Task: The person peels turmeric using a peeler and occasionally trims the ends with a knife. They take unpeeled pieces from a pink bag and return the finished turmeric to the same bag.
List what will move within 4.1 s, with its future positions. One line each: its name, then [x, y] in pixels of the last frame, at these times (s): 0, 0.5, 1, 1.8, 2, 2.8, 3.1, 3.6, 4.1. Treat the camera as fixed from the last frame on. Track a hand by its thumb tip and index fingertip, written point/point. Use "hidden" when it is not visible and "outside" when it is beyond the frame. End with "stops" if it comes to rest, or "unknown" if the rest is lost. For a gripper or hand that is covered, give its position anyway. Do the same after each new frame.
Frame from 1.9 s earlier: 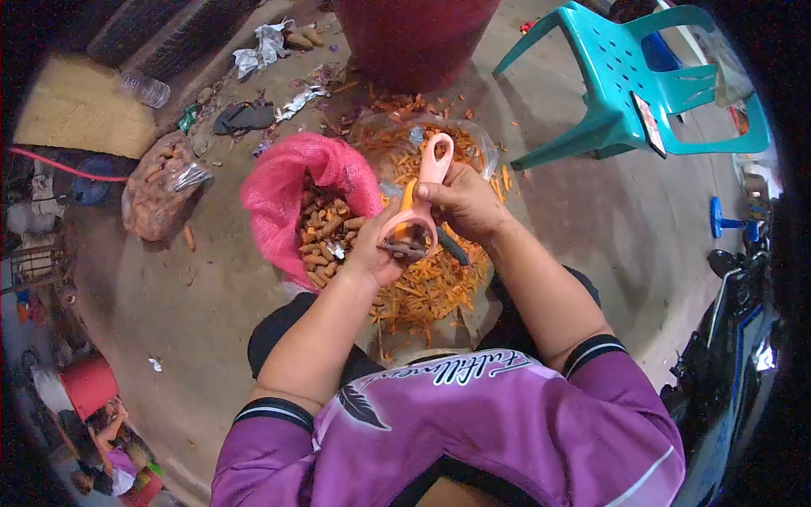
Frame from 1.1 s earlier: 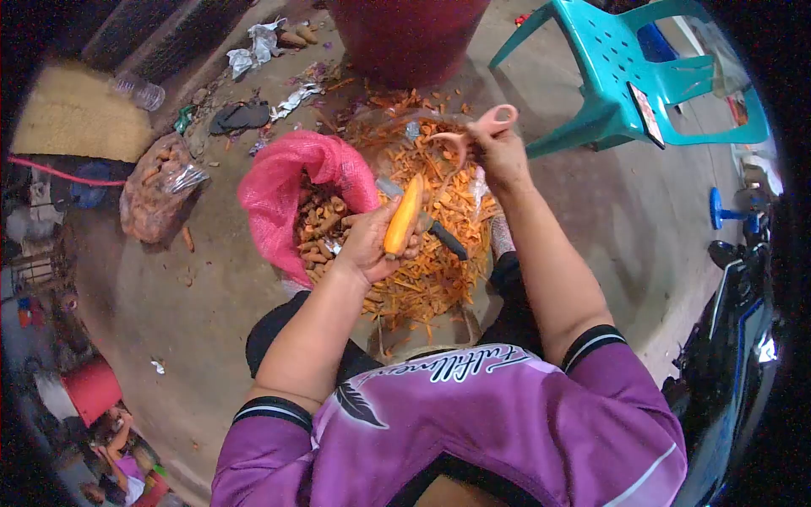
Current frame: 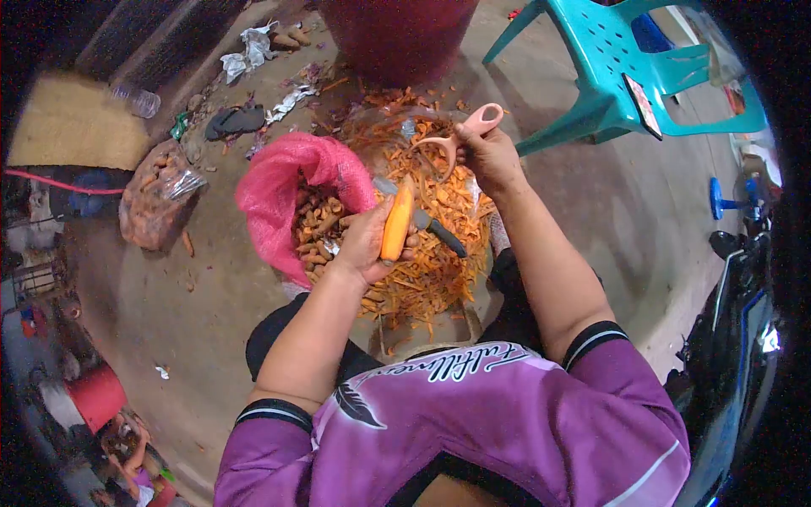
pink Y-shaped peeler: [460, 138] [437, 156] [445, 148] [417, 184] [423, 179] [445, 149] [446, 147] [464, 136] [425, 176]
right hand: [453, 129]/[455, 131] [441, 141]/[438, 142] [448, 136]/[445, 138] [418, 173]/[416, 168] [423, 167]/[422, 160] [449, 133]/[445, 136] [454, 131]/[450, 132] [461, 128]/[462, 131] [430, 165]/[427, 162]

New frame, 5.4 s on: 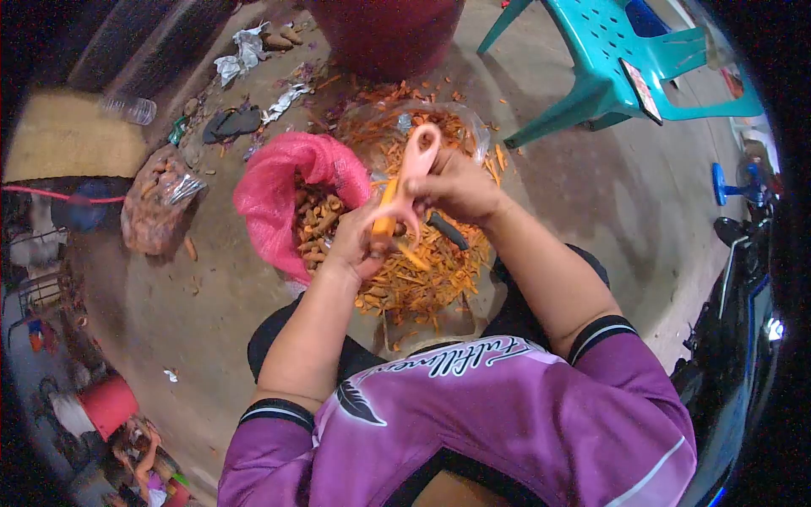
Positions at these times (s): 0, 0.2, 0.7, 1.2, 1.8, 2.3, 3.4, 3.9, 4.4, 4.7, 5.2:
pink Y-shaped peeler: [408, 188] [432, 147] [440, 137] [442, 135] [439, 145] [446, 149] [408, 215] [398, 226] stops
large knife with black handle: [435, 221] [435, 221] [435, 221] [435, 221] [435, 221] [435, 221] [435, 221] [404, 214] [357, 226] [320, 233] [347, 224]
slender orange turmeric root: [384, 213] [386, 219] [384, 224] [389, 226] [393, 219] [392, 218] [343, 204] [321, 197] [366, 229] [380, 237] [379, 240]
left hand: [379, 189]/[404, 196] [379, 195]/[403, 202] [379, 197]/[397, 204] [403, 218]/[402, 210] [395, 226]/[386, 215] [396, 225]/[390, 205] [323, 194]/[324, 191] [310, 204]/[328, 185] [380, 244]/[381, 215] [398, 256]/[384, 227] [399, 258]/[391, 238]
right hand: [409, 186]/[404, 176] [432, 139]/[431, 139] [448, 121]/[445, 125] [440, 131]/[440, 131] [434, 131]/[434, 137] [440, 134]/[444, 139] [420, 210]/[432, 199] [432, 223]/[437, 206] [438, 209]/[439, 208] [401, 254]/[415, 202] [390, 244]/[406, 212]

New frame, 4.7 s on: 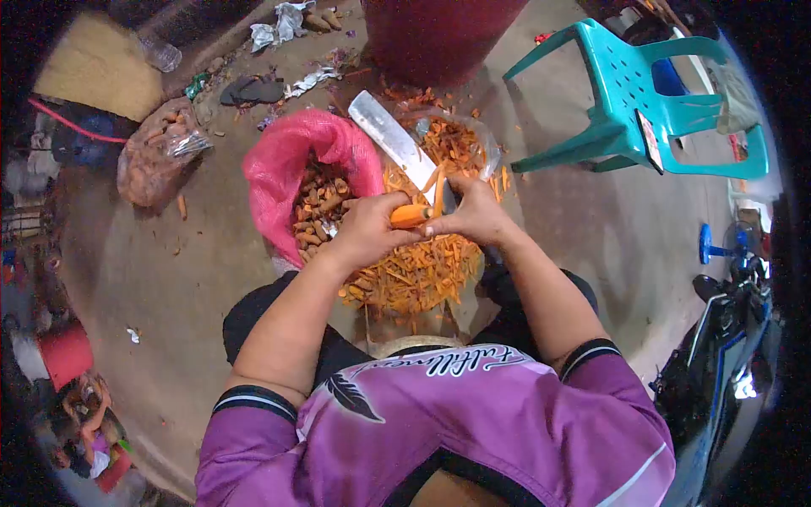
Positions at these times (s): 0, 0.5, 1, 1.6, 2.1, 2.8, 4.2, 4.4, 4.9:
pink Y-shaped peeler: [399, 223] [399, 223] [399, 223] [399, 223] [399, 223] [408, 218] [444, 168] [501, 135] [485, 144]
large knife with black handle: [418, 165] [470, 117] [737, 182] [412, 131] [388, 156] [478, 167] stops
slender orange turmeric root: [404, 217] [405, 218] [390, 42] hidden hidden hidden hidden hidden hidden
left hand: [419, 237]/[408, 208] [422, 239]/[414, 219] [383, 18]/[402, 27] [321, 184]/[318, 192] [319, 265]/[315, 258] [318, 234]/[307, 231] [416, 168]/[447, 183] [421, 181]/[449, 205] [414, 193]/[439, 210]
right hand: [425, 235]/[442, 191] [414, 224]/[429, 200] [452, 183]/[471, 186] [462, 163]/[460, 183] [440, 187]/[450, 191] [405, 218]/[415, 206] [440, 143]/[444, 149] [504, 112]/[501, 123] [482, 124]/[485, 130]

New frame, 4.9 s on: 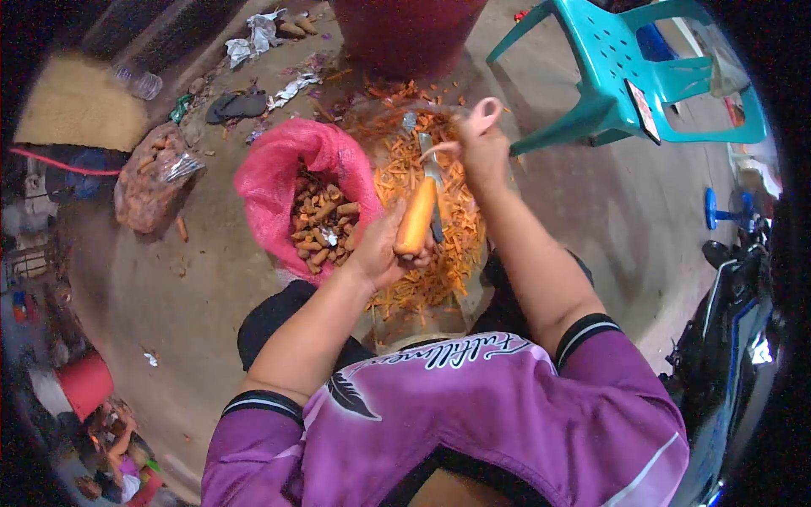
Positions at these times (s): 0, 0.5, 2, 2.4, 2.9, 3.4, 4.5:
pink Y-shaped peeler: [466, 137] [413, 185] [463, 144] [468, 141] [458, 150] [437, 170] [417, 197]
thick orange turmeric root: [416, 217] [397, 206] [408, 215] [417, 226] [415, 227] [409, 230] [401, 216]
left hand: [396, 198]/[424, 213] [383, 191]/[408, 192] [399, 194]/[423, 199] [399, 200]/[424, 211] [403, 206]/[428, 215] [400, 201]/[420, 209] [392, 187]/[416, 195]
right hand: [459, 117]/[464, 123] [399, 168]/[401, 175] [463, 120]/[464, 125] [466, 118]/[467, 131] [451, 130]/[454, 136] [430, 149]/[437, 155] [403, 178]/[408, 183]

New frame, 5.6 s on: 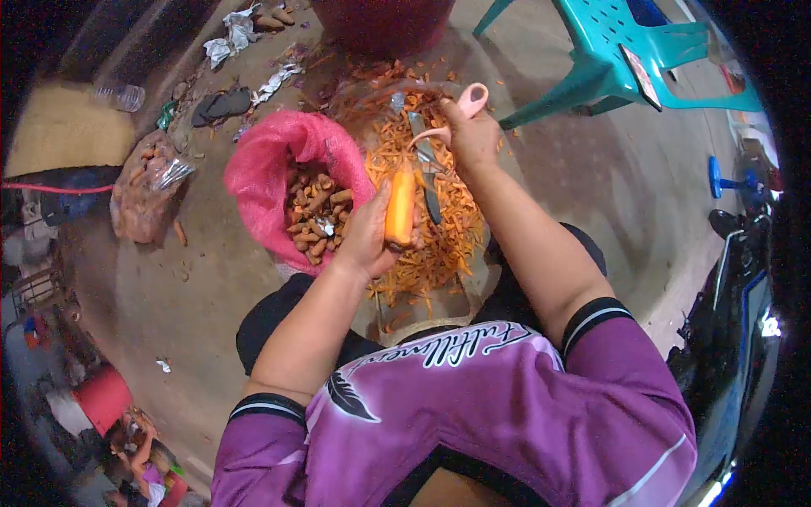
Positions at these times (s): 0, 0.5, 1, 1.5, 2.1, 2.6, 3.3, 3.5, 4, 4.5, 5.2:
pink Y-shaped peeler: [451, 124] [453, 125] [445, 127] [444, 134] [458, 122] [431, 146] [457, 127] [435, 145] [430, 151] [460, 122] [450, 129]
left hand: [383, 184]/[415, 191] [391, 192]/[417, 199] [414, 198]/[420, 194] [423, 209]/[416, 184] [424, 218]/[423, 195] [426, 218]/[416, 187] [425, 225]/[412, 184] [414, 223]/[409, 189] [422, 223]/[410, 177] [422, 220]/[412, 192] [417, 209]/[412, 184]
right hand: [449, 99]/[448, 108] [443, 101]/[446, 112] [431, 105]/[435, 113] [429, 108]/[432, 116] [441, 96]/[446, 105] [419, 116]/[425, 125] [440, 101]/[442, 114] [417, 123]/[427, 131] [407, 132]/[420, 136] [441, 98]/[446, 106] [433, 103]/[433, 118]

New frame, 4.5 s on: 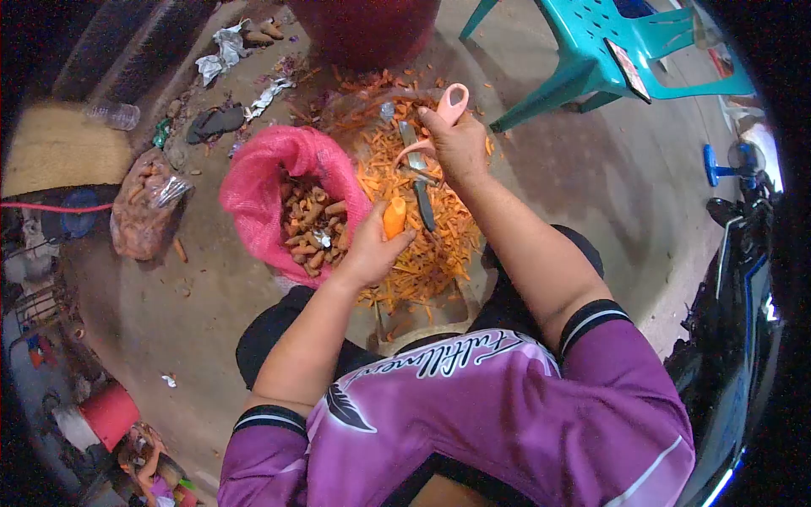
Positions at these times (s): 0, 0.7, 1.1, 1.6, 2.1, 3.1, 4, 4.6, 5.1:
pink Y-shaped peeler: [435, 133] [427, 141] [422, 147] [436, 135] [392, 151] [428, 138] [341, 187] hidden hidden
large knife with black handle: [418, 177] [418, 177] [418, 177] [418, 177] [418, 177] [418, 177] [390, 153] [347, 191] [344, 202]
thick orange turmeric root: [394, 218] [395, 225] [391, 228] [383, 234] [366, 185] [384, 218] [355, 216] [369, 232] [377, 236]
left hand: [411, 230]/[400, 202] [404, 220]/[399, 195] [404, 223]/[405, 200] [388, 222]/[401, 220] [364, 194]/[350, 191] [394, 228]/[384, 203] [369, 227]/[356, 206] [378, 240]/[365, 226] [385, 245]/[370, 237]
right hand: [421, 108]/[427, 116] [414, 114]/[416, 128] [405, 124]/[411, 131] [427, 107]/[426, 120] [379, 163]/[389, 163] [420, 118]/[428, 123] [402, 150]/[401, 158] [379, 254]/[387, 196] [376, 256]/[395, 218]

